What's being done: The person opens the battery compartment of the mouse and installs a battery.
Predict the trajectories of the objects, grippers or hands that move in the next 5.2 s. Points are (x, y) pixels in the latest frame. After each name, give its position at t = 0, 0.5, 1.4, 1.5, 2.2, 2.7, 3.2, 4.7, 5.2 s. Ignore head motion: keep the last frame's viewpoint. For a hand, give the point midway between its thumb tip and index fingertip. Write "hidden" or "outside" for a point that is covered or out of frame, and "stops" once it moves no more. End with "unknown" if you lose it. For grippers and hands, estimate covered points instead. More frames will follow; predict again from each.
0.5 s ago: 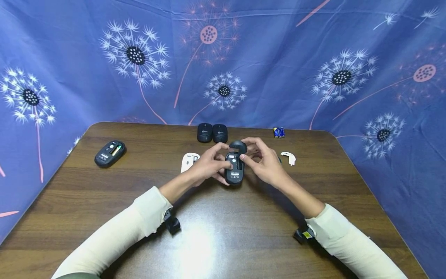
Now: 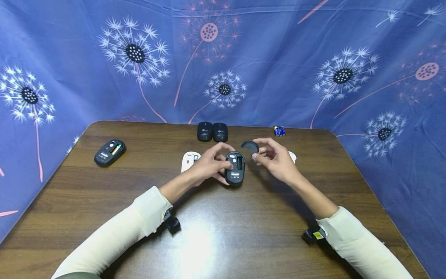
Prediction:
black curved battery cover: (251, 146) (258, 156) (258, 161) stops
right hand: (258, 149) (265, 158) (265, 164) (265, 163) (277, 147) (287, 138) (291, 135) stops

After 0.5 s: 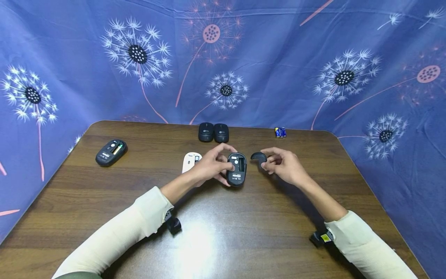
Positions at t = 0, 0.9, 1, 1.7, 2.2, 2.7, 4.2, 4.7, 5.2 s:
blue AA battery: hidden hidden hidden hidden hidden hidden (284, 134) (284, 132) (296, 131)
right hand: (266, 159) (266, 165) (266, 164) (278, 148) (288, 139) (292, 136) (289, 135) (291, 133) (301, 129)

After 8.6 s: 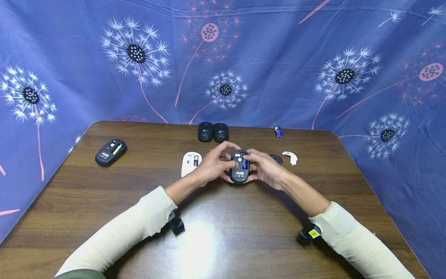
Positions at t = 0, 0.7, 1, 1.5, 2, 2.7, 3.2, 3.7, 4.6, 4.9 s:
black wireless mouse: (240, 166) (239, 168) (237, 170) (234, 173) stops
blue AA battery: (245, 163) (245, 166) (242, 167) (238, 168) stops
black wireless mouse: (221, 133) (221, 133) (221, 133) (221, 133) (221, 133) (221, 133) (221, 132) (223, 133) (234, 137) (235, 138)
left hand: (243, 157) (243, 160) (240, 161) (238, 164) (235, 163) (227, 139) (226, 139) (228, 139) (239, 142) (240, 139)
right hand: (245, 157) (245, 161) (245, 162) (244, 167) (242, 168) (244, 142) (231, 140) (232, 140) (245, 145) (246, 142)

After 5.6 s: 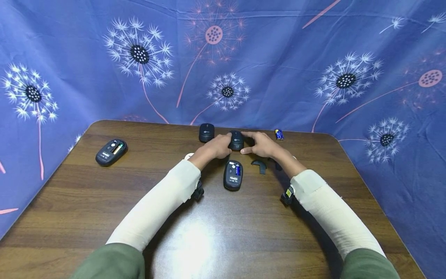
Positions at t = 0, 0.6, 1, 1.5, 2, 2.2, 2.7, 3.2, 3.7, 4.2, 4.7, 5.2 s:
black curved battery cover: hidden hidden hidden hidden (241, 130) (241, 130) (241, 132) (241, 132) (244, 127) (256, 120) (271, 132) (289, 138)
left hand: (235, 142) (234, 143) (236, 140) (239, 138) (245, 132) (245, 133) (243, 136) stops
right hand: (246, 141) (243, 141) (245, 139) (247, 137) (252, 138) (252, 138) (247, 138) (248, 137) (249, 129) (261, 120) (276, 133) (293, 139)

